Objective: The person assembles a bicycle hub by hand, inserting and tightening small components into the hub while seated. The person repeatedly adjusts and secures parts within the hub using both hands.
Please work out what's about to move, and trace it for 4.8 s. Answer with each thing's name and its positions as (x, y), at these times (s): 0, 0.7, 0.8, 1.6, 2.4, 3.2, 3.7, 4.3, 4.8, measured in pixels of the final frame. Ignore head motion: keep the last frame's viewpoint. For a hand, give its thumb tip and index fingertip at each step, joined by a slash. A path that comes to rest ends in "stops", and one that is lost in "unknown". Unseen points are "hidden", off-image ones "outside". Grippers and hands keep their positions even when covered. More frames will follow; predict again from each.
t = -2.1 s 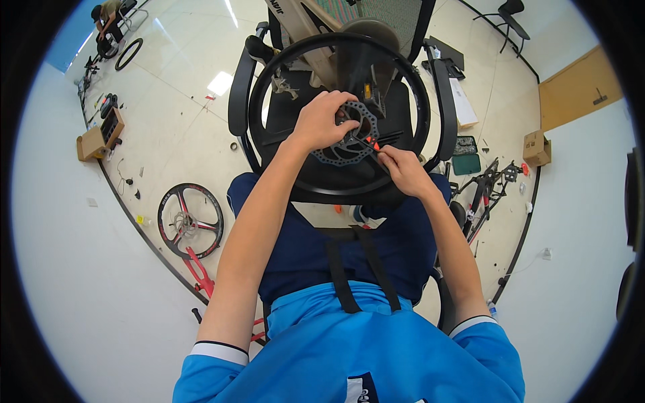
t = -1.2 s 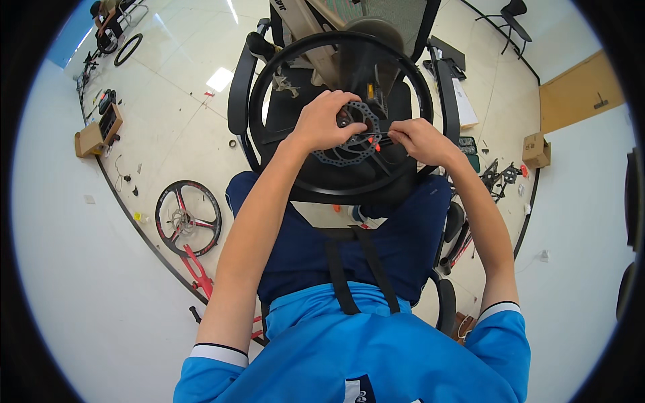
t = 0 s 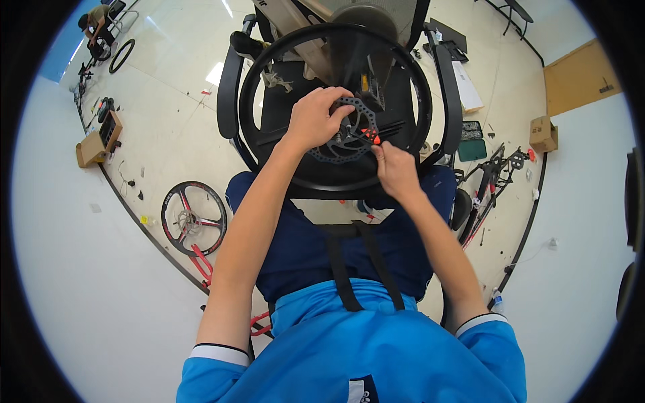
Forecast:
thin black hex key: (367, 140) (369, 139) (366, 141) (371, 146) (366, 144) (360, 143) (361, 147) (357, 148) (353, 147)
left hand: (351, 109)/(349, 98) (354, 118)/(352, 97) (353, 123)/(351, 98) (361, 127)/(361, 103) stops
right hand: (373, 147)/(384, 155) (377, 149)/(382, 154) (376, 151)/(382, 155) (381, 157)/(388, 165) (367, 148)/(379, 155) (359, 148)/(380, 150) (357, 150)/(376, 158) (353, 155)/(373, 161) (348, 154)/(369, 156)

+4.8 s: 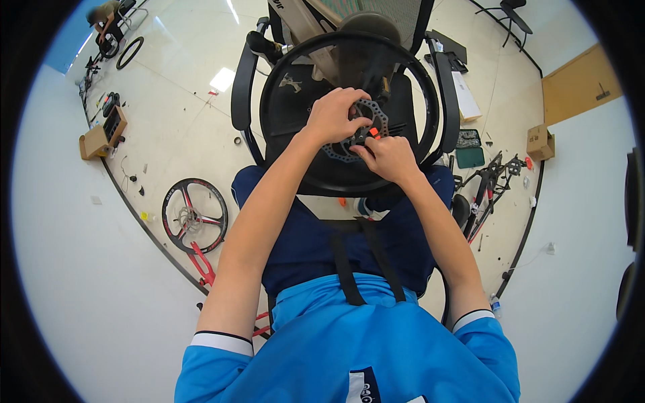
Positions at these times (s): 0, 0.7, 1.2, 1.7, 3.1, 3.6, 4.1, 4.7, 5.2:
black bicycle wheel with brake disc: (351, 121) (348, 117) (350, 116) (348, 120) (349, 138) (348, 119) stops
thin black hex key: (359, 144) hidden hidden (358, 142) (382, 144) (375, 111) (361, 142) (352, 146) (347, 152)
left hand: (366, 123)/(367, 102) (368, 124)/(370, 105) (370, 126)/(370, 105) (367, 123)/(364, 104) (342, 120)/(339, 116) (329, 101)/(327, 101) (347, 110)/(340, 103) (384, 115)/(372, 109) (336, 137)/(328, 131)
right hand: (353, 150)/(373, 153) (359, 151)/(375, 149) (358, 152)/(375, 158) (354, 151)/(370, 157) (375, 149)/(382, 159) (375, 112)/(379, 112) (367, 149)/(372, 157) (354, 151)/(360, 156) (353, 155)/(359, 160)

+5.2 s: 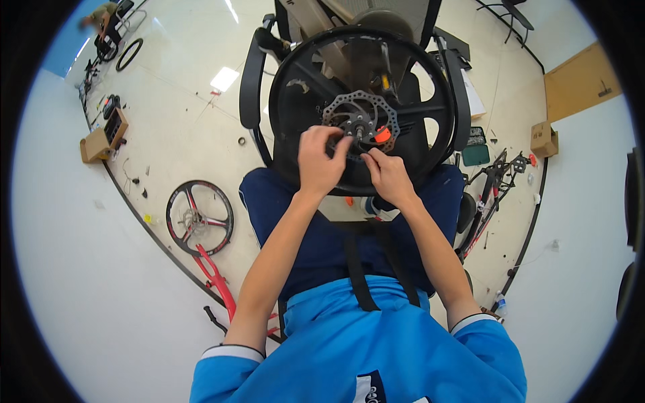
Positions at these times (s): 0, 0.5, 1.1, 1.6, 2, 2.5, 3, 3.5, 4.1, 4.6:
thin black hex key: (359, 153) (364, 151) (363, 149) (363, 149) (362, 150) (361, 152) (361, 151) (361, 151) (380, 143) (387, 153)
left hand: (348, 138)/(339, 132) (360, 146)/(357, 148) (362, 147)/(357, 143) (362, 145)/(358, 147) (367, 146)/(360, 148) (358, 146)/(355, 147) (360, 145)/(355, 144) (358, 144)/(362, 149) (356, 143)/(361, 148) (365, 140)/(371, 144)
right hand: (364, 156)/(371, 161) (368, 156)/(375, 161) (361, 155)/(363, 160) (360, 154)/(352, 164) (361, 154)/(349, 159) (361, 159)/(360, 160) (355, 159)/(349, 164) (367, 154)/(366, 158) (399, 135)/(395, 137) (407, 155)/(402, 155)

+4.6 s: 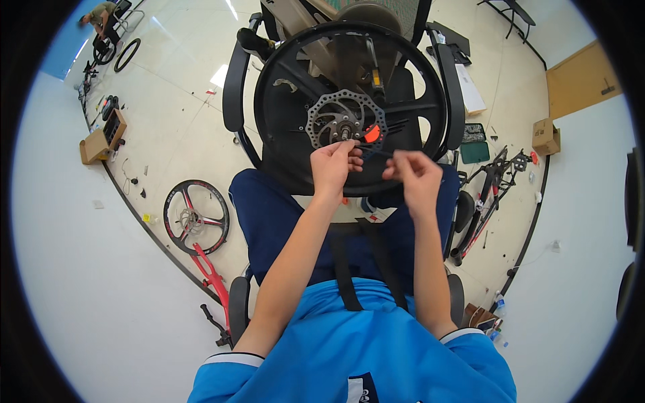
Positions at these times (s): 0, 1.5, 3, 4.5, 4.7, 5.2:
black bicycle wheel with brake disc: (348, 117) (348, 117) (344, 145) (333, 118) (332, 109) (340, 105)
thin black hex key: (376, 152) (356, 170) (353, 178) (331, 158) (330, 151) (347, 143)
left hand: (352, 139)/(360, 143) (356, 142)/(354, 146) (346, 113)/(339, 121) (334, 90)/(327, 116) (321, 92)/(317, 119) (357, 84)/(346, 107)
right hand: (396, 154)/(392, 155) (346, 183)/(347, 189) (358, 176)/(363, 200) (331, 160)/(345, 186) (329, 155)/(345, 178) (348, 144)/(362, 170)

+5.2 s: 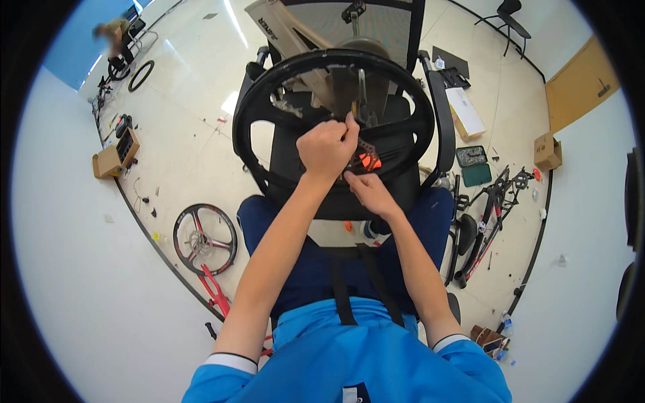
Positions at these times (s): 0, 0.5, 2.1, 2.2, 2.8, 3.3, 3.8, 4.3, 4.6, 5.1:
black bicycle wheel with brake disc: (335, 136) (334, 133) (347, 141) (346, 141) (347, 139) (348, 129) (353, 124) stops
thin black hex key: (346, 170) (360, 173) hidden hidden hidden hidden hidden (399, 152) (370, 162) (369, 158)
left hand: (351, 116)/(342, 138) (370, 141)/(344, 146) (388, 155)/(364, 157) (388, 155)/(364, 157) (388, 155)/(364, 158) (385, 144)/(365, 143) (392, 139)/(370, 136) (378, 117)/(371, 122) (361, 126)/(356, 125) (361, 122)/(353, 123)
right hand: (346, 172)/(359, 196) (362, 173)/(374, 196) (378, 112)/(390, 104) (379, 111)/(392, 103) (389, 101)/(402, 105) (385, 108)/(400, 101) (385, 89)/(399, 83) (409, 143)/(408, 157) (378, 164)/(377, 180) (374, 158)/(373, 170)

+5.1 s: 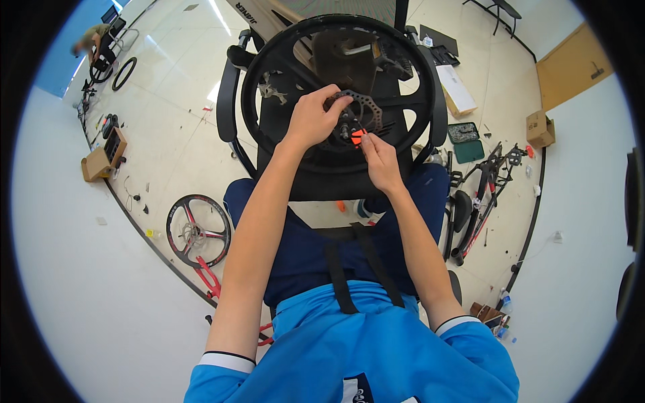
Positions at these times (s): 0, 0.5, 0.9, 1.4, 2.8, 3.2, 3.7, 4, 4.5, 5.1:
thin black hex key: (358, 136) (358, 137) (360, 138) (358, 134) (355, 136) (352, 134) (350, 127) (351, 121) stops
left hand: (347, 100)/(340, 102) (347, 101)/(338, 98) (347, 122)/(342, 122) (357, 132)/(351, 130) (332, 83)/(324, 90) (331, 81)/(325, 99) (327, 79)/(325, 93) (328, 78)/(327, 93) (332, 108)/(320, 92) (338, 109)/(324, 96)
right hand: (363, 136)/(363, 148) (365, 139)/(364, 147) (362, 143)/(362, 148) (357, 144)/(353, 146) (359, 133)/(369, 155) (353, 130)/(371, 157) (353, 127)/(378, 147) (353, 118)/(380, 131) (348, 115)/(367, 137) (352, 118)/(366, 139)

